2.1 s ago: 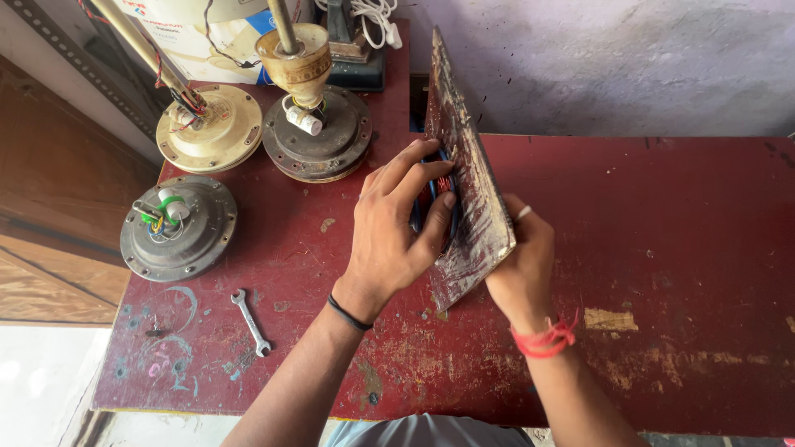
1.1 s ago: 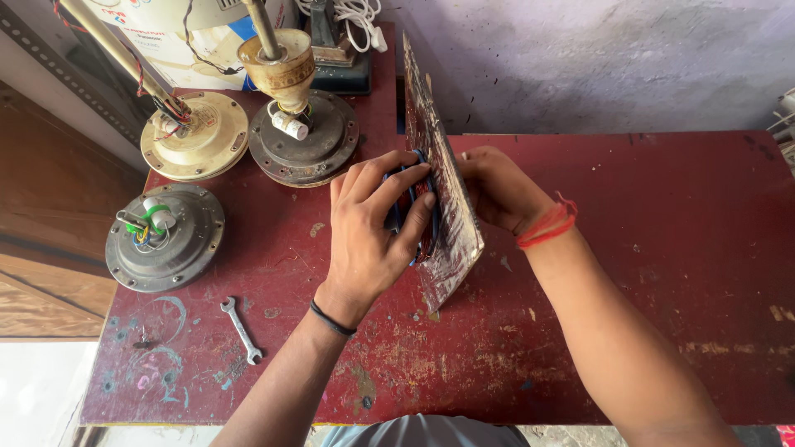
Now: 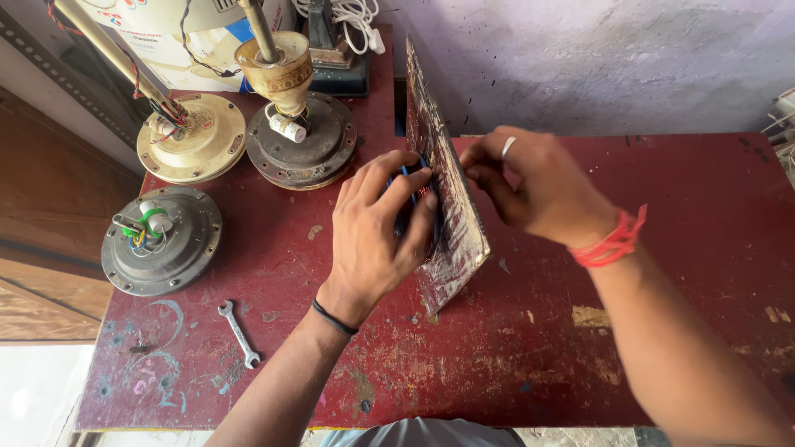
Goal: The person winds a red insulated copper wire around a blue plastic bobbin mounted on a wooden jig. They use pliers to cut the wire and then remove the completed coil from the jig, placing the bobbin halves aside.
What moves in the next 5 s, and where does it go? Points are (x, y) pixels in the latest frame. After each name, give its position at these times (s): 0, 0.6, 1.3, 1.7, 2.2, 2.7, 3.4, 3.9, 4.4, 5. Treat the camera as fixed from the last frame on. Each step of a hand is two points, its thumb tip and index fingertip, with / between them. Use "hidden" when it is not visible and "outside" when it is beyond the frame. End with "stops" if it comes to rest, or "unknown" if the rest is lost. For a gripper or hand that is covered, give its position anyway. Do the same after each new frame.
dark wooden jig board: (445, 186) (474, 193) (468, 189) (417, 191) (352, 207) (380, 216) (377, 211) (376, 216) stops
steel open-end wrench: (238, 334) (238, 334) (238, 334) (238, 334) (318, 331) (438, 240) (419, 238) (405, 240) (401, 237) (395, 228)
red copper wire coil: (425, 205) (439, 225) (430, 222) (400, 223) hidden hidden hidden hidden hidden hidden
blue stepped bobbin half: (410, 176) (422, 183) (414, 176) (375, 180) hidden hidden hidden hidden hidden hidden
blue stepped bobbin half: (419, 252) (424, 251) (404, 248) (384, 251) hidden hidden hidden hidden hidden hidden
metal nut and washer: hidden hidden hidden hidden (370, 196) (394, 214) (394, 207) (394, 213) stops
left hand: (430, 199)/(427, 173) (449, 178)/(446, 168) (437, 176)/(435, 163) (397, 176)/(392, 168) (347, 192)/(336, 179) (362, 245)/(352, 212) (368, 234)/(360, 207) (374, 239)/(366, 214) (380, 243)/(372, 219) (386, 250)/(377, 226)
right hand: (471, 172)/(464, 166) (498, 126)/(508, 126) (389, 384)/(402, 387) (256, 360)/(254, 344) (320, 356)/(322, 348) (434, 249)/(427, 265) (432, 239)/(424, 241) (415, 243)/(412, 242) (406, 241)/(409, 239) (401, 239)/(407, 235)

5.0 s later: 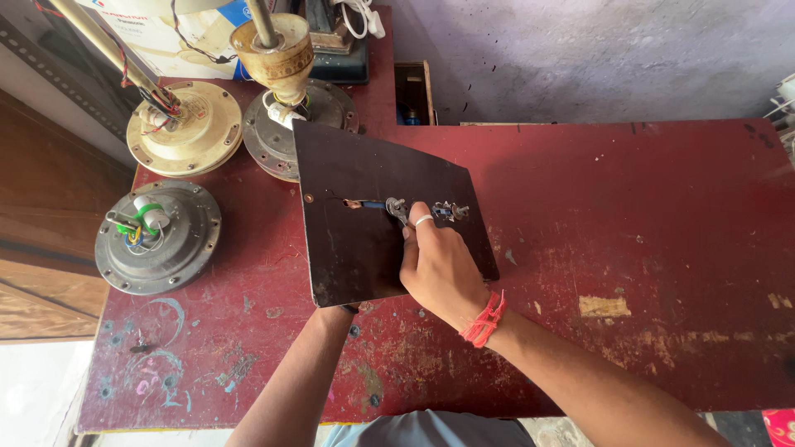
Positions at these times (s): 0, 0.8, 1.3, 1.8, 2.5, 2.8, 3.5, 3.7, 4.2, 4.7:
dark wooden jig board: (379, 214) (381, 211) (376, 213) (401, 218) (394, 225) (390, 215) (398, 196) (398, 195) (395, 210) (401, 203)
steel open-end wrench: (407, 226) (414, 215) (410, 215) (429, 192) (421, 195) (416, 197) (414, 161) (416, 168) (520, 200) hidden
metal nut and washer: (395, 206) (400, 199) (396, 198) (408, 198) stops
left hand: (391, 244)/(381, 220) (400, 243)/(390, 217) (403, 257)/(394, 245) (393, 237)/(399, 221) (389, 233)/(395, 213) (387, 231)/(392, 209) (387, 204)/(384, 175) (383, 209)/(375, 174) (382, 222)/(387, 202) (390, 212)/(393, 199)
right hand: (408, 234)/(415, 230) (418, 219)/(424, 220) (417, 227)/(421, 225) (431, 198)/(421, 188) (400, 194)/(430, 193) (435, 236)/(428, 214) (434, 143)/(418, 150) (421, 141)/(421, 152) (521, 203)/(516, 189) (498, 214)/(508, 197)

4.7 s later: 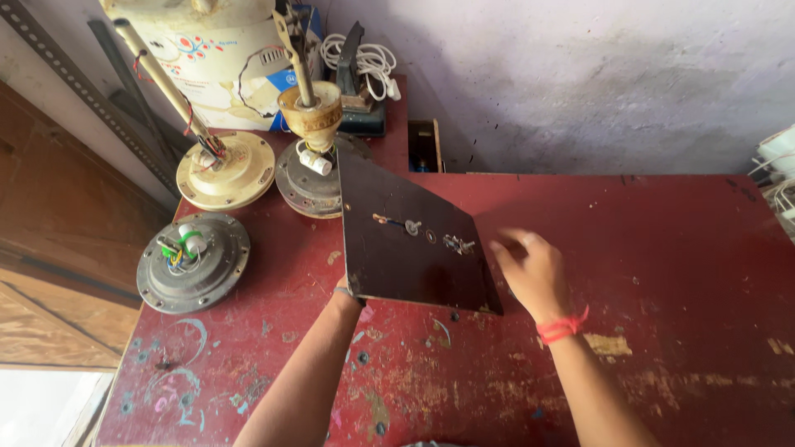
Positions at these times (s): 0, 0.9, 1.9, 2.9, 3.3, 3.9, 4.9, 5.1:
left hand: (397, 245)/(401, 233) (403, 245)/(408, 227) (385, 232)/(403, 226) (389, 233)/(403, 226) (394, 239)/(405, 232) (386, 230)/(402, 222) (389, 235)/(403, 226) (390, 236)/(404, 228)
right hand: (495, 244)/(505, 229) (412, 225)/(413, 222) (417, 229)/(416, 225) (423, 231)/(411, 223) (422, 231)/(415, 225) (423, 231)/(410, 225) (425, 226)/(419, 220) (428, 215)/(426, 218)

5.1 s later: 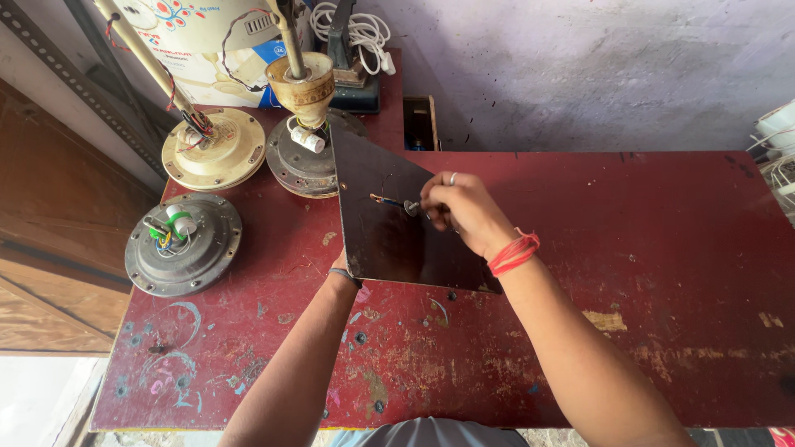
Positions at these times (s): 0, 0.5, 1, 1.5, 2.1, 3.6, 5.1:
dark wooden jig board: (401, 221) (399, 222) (399, 224) (398, 220) (400, 217) (447, 240) (408, 298)
red copper wire coil: hidden hidden hidden hidden hidden (429, 245) (402, 330)
blue stepped bobbin half: hidden hidden hidden hidden hidden (394, 219) (406, 281)
blue stepped bobbin half: hidden hidden hidden hidden hidden (384, 295) (412, 312)
metal nut and washer: (412, 207) (407, 205) (409, 207) (433, 194) hidden hidden (511, 267)
left hand: (384, 218)/(398, 210) (389, 214)/(404, 202) (393, 210)/(407, 204) (393, 224)/(399, 213) (385, 221)/(393, 213) (420, 181)/(420, 177) (407, 237)/(404, 236)
right hand: (424, 194)/(422, 198) (402, 205)/(428, 213) (405, 201)/(408, 203) (444, 192)/(437, 196) (516, 262)/(514, 258) (468, 218)/(463, 218) (426, 290)/(433, 277)

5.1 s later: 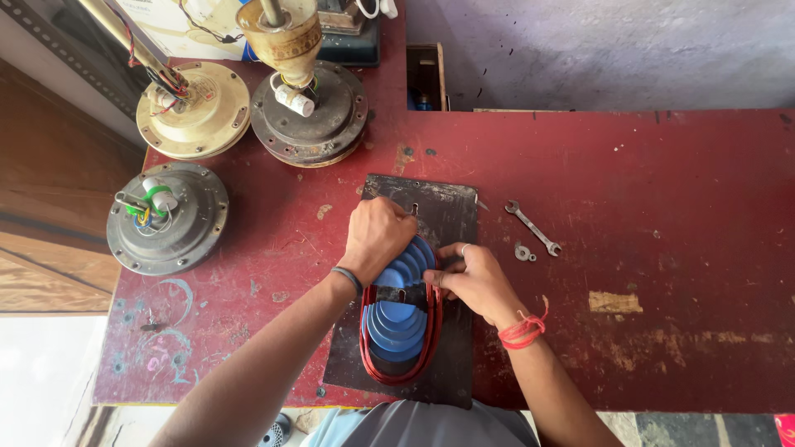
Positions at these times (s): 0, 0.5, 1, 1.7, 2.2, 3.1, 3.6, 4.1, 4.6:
red copper wire coil: (400, 317) (398, 320) (397, 326) (402, 336) (412, 334) (410, 329) (407, 306) (405, 293) (405, 296)
blue stepped bobbin half: (405, 264) (392, 268) (382, 281) (372, 298) (378, 300) (375, 303) (385, 284) (386, 291) (386, 291)
left hand: (407, 217)/(404, 216) (397, 220)/(397, 217) (386, 231)/(389, 236) (381, 245)/(392, 246) (388, 255)/(398, 250) (393, 258)/(407, 259) (392, 230)/(401, 222) (356, 257)/(365, 265) (379, 248)/(385, 223)
right hand: (427, 276)/(435, 260) (419, 274)/(432, 258) (414, 296)/(431, 264) (417, 294)/(420, 288) (418, 280)/(424, 291) (404, 269)/(409, 273) (412, 246)/(417, 252) (414, 238)/(421, 246) (411, 243)/(417, 246)

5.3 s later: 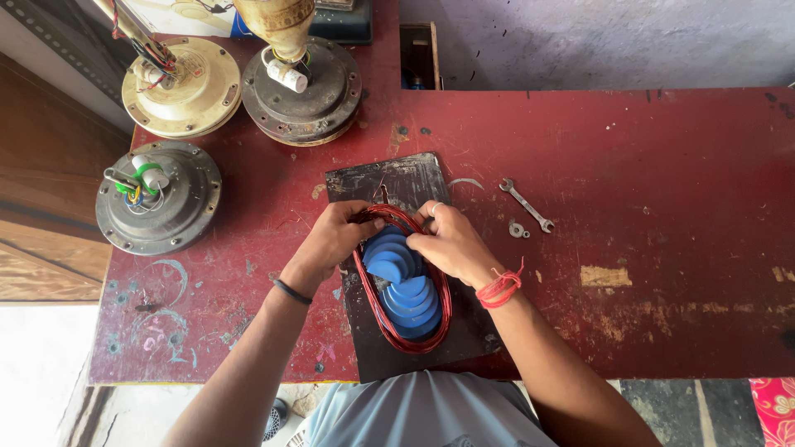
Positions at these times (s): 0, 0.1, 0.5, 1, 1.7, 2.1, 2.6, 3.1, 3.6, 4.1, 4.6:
dark wooden jig board: (402, 263) (402, 263) (402, 263) (402, 263) (406, 265) (358, 258) (304, 257) stops
red copper wire coil: (401, 277) (402, 279) (399, 279) (401, 290) (456, 258) (462, 214) (435, 227) (439, 244) stops
blue stepped bobbin half: (411, 305) (411, 305) (411, 305) (411, 305) (411, 305) (359, 302) (291, 300) stops
left hand: (383, 221)/(387, 218) (383, 224)/(384, 217) (382, 230)/(389, 213) (370, 254)/(377, 255) (338, 251)/(323, 240) (289, 251)/(291, 238) (306, 191)/(289, 184) (409, 198)/(412, 174) (411, 194)/(417, 171) (417, 198)/(409, 171) (441, 209)/(445, 186)
right hand: (413, 242)/(414, 231) (413, 245)/(415, 232) (398, 241)/(405, 242) (385, 258)/(385, 251) (469, 237)/(472, 236) (476, 186)/(482, 202) (442, 191)/(449, 206) (436, 206)/(448, 212) (443, 195)/(441, 201) (449, 190)/(461, 208) (448, 183)/(458, 209)

